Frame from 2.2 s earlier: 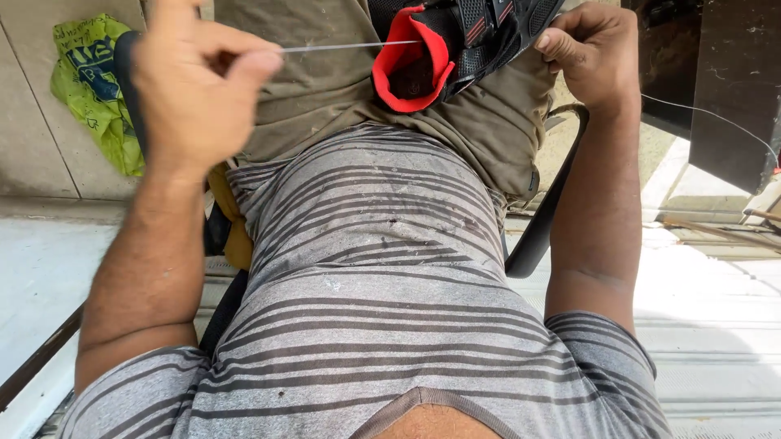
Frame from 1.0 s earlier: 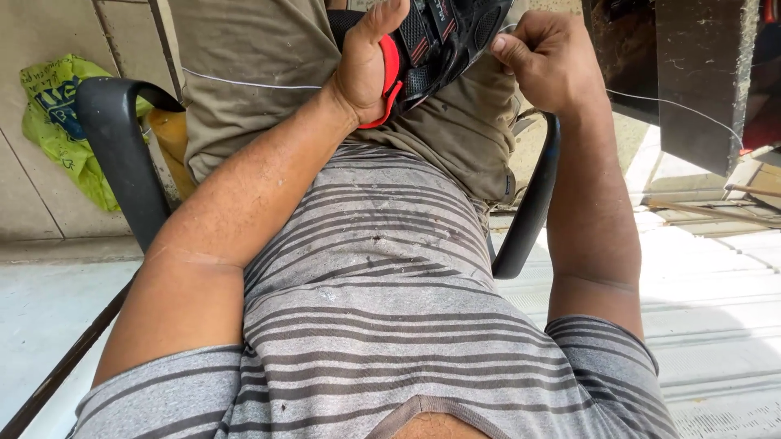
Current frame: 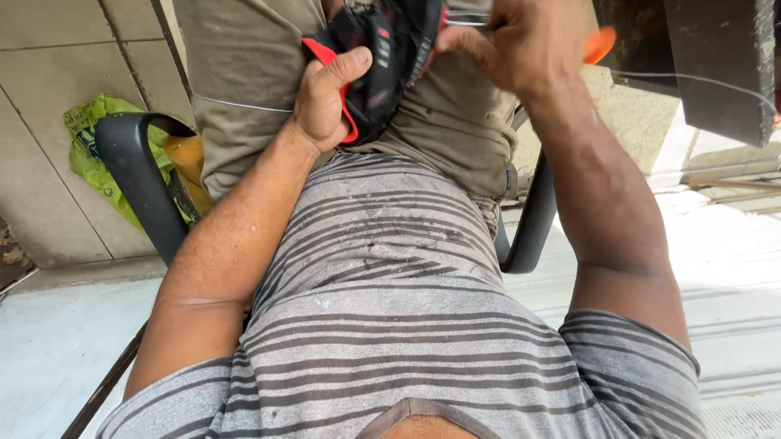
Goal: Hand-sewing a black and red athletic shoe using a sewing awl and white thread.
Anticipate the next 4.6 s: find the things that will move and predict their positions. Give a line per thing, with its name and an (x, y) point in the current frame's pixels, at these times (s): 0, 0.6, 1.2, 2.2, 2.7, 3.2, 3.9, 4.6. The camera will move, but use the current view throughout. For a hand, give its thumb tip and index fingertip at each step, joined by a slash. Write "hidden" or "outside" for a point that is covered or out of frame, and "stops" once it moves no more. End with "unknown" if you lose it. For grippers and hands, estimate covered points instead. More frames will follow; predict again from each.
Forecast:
black and red athletic shoe: (384, 59) (380, 56) (430, 16) (418, 27) (400, 53) (400, 53) (384, 65) (425, 31)
orange-handled sewing awl: (580, 44) (434, 155) (441, 158) (441, 158) (441, 158) (441, 158) (441, 158) (449, 165)
white thread: (464, 22) (480, 21) (480, 16) (483, 16) (514, 34) (500, 23) (309, 150) (481, 38)
left hand: (367, 56)/(387, 49) (357, 135)/(326, 92) (452, 63)/outside (438, 76)/outside (13, 88)/(9, 122) (336, 100)/(309, 96) (261, 179)/(263, 210) (464, 71)/outside
right hand: (436, 39)/(519, 45) (428, 114)/(449, 100) (478, 31)/(498, 17) (487, 72)/outside unknown

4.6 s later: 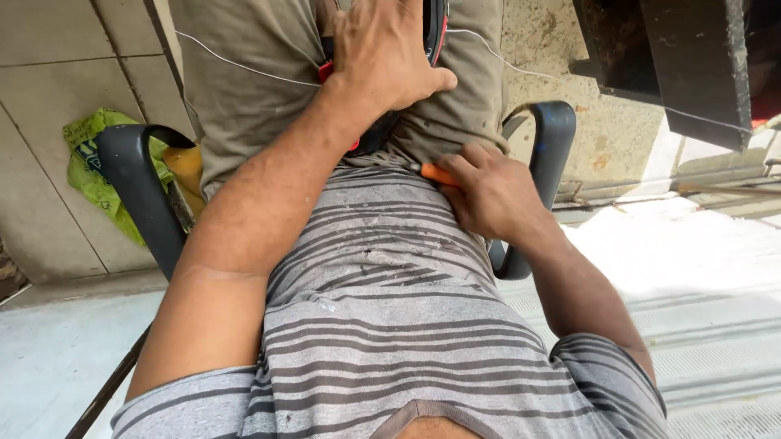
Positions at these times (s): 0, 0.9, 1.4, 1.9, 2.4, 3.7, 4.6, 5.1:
black and red athletic shoe: (415, 49) (402, 74) (398, 78) (392, 84) (394, 78) (385, 68) (383, 67) (395, 84)
orange-handled sewing awl: (439, 174) (508, 143) (507, 112) (510, 114) (511, 106) (489, 79) (491, 76) (515, 106)
left hand: (452, 85)/outside (433, 88)/(432, 0) (435, 94)/(430, 13) (428, 93)/(426, 24) (426, 85)/(425, 20) (414, 78)/outside (414, 79)/(422, 12) (338, 87)/(326, 61)
right hand: (443, 191)/(444, 164) (498, 167)/(504, 132) (516, 132)/(505, 106) (515, 136)/(505, 109) (516, 137)/(504, 107) (498, 124)/(481, 92) (496, 119)/(485, 89) (519, 136)/(517, 107)

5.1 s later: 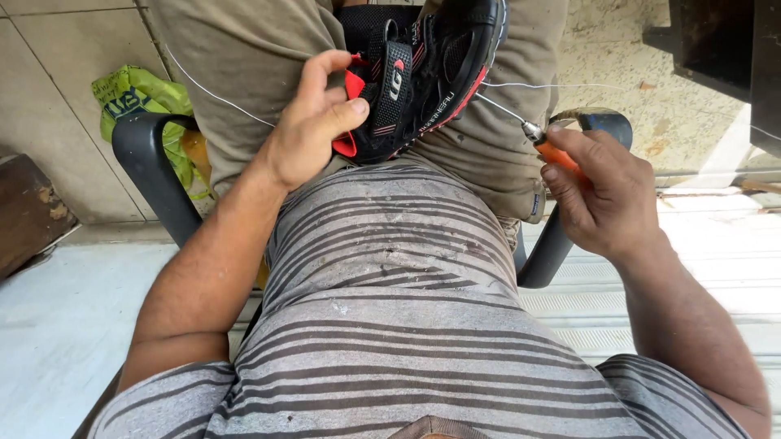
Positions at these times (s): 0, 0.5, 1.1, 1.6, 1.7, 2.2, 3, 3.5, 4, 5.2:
black and red athletic shoe: (421, 80) (421, 80) (426, 82) (425, 77) (420, 78) (413, 71) (401, 71) (402, 71) (409, 69) (398, 66)
orange-handled sewing awl: (549, 150) (548, 152) (550, 156) (539, 145) (542, 150) (534, 135) hidden hidden (553, 107) (558, 111)
white thread: (510, 84) (510, 84) (510, 84) (510, 84) (510, 84) (510, 84) (510, 84) (510, 84) (510, 84) (244, 144)
left hand: (352, 100)/(343, 61) (355, 118)/(327, 105) (350, 33)/(398, 41) (352, 2)/(416, 42) outside/(418, 45) (348, 9)/(416, 39) (345, 13)/outside (356, 29)/(423, 15) (365, 36)/(433, 22) (387, 136)/(336, 141)
right hand: (552, 168)/(555, 135) (549, 165)/(549, 135) (550, 168)/(550, 137) (540, 164)/(542, 142) (538, 161)/(539, 133) (522, 150)/(529, 121) (461, 47)/(496, 60) (467, 55)/(493, 66) (467, 57)/(494, 77) (481, 57)/(498, 68)

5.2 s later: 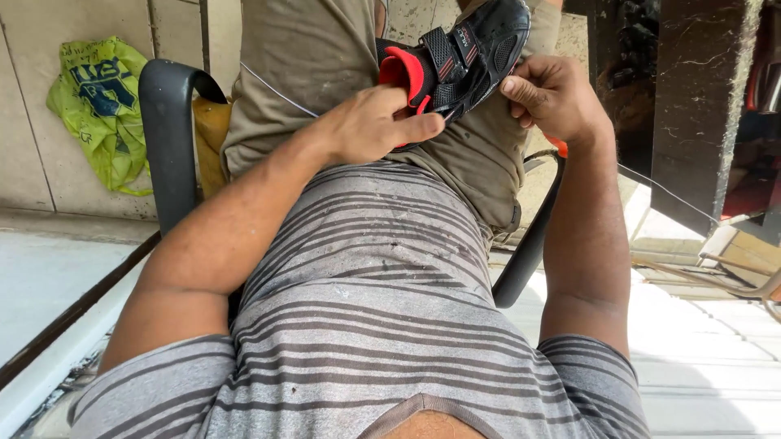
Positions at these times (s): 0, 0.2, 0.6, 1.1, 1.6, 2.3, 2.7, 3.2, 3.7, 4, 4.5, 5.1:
black and red athletic shoe: (461, 61) (464, 66) (467, 65) (469, 69) (453, 75) (444, 73) (447, 83) (448, 84) (441, 69) (444, 71) (445, 78) (462, 80)
orange-handled sewing awl: (554, 139) (555, 144) (563, 141) (569, 142) (519, 146) (445, 152) (461, 175) (488, 180) (548, 176) (481, 191) (495, 182) (495, 182)
white thread: (293, 102) (293, 99) (296, 102) (301, 105) (308, 101) (525, 67) (464, 108) (470, 102) (499, 75) (499, 75) (517, 75) (528, 85)
left hand: (438, 116)/(381, 120) (461, 77)/(434, 95) (462, 85)/(467, 90) (468, 98)/(492, 100) (449, 112)/(467, 87) (432, 102)/(436, 48) (426, 102)/(438, 72) (424, 101)/(438, 71) (417, 84)/(430, 55) (416, 77)/(431, 51) (419, 93)/(434, 65) (423, 109)/(439, 73)
right hand: (501, 87)/(511, 99) (509, 81)/(510, 97) (510, 80)/(515, 103) (510, 85)/(515, 110) (489, 88)/(511, 95) (424, 193)/(435, 157) (452, 177)/(460, 164) (460, 167)/(476, 162) (531, 171)/(536, 165) (456, 178)/(464, 175) (526, 95)/(540, 99) (585, 97)/(583, 91)

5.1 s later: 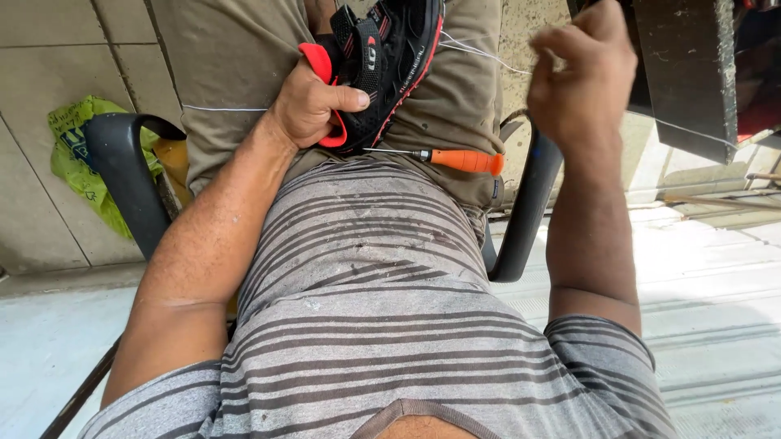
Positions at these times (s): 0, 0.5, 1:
white thread: (470, 49) (502, 27) (491, 8)
left hand: (369, 101)/(376, 61) (216, 115)/(200, 135) (318, 79)/(310, 89)
right hand: (540, 45)/(535, 39) (716, 43)/(680, 50) (721, 95)/outside

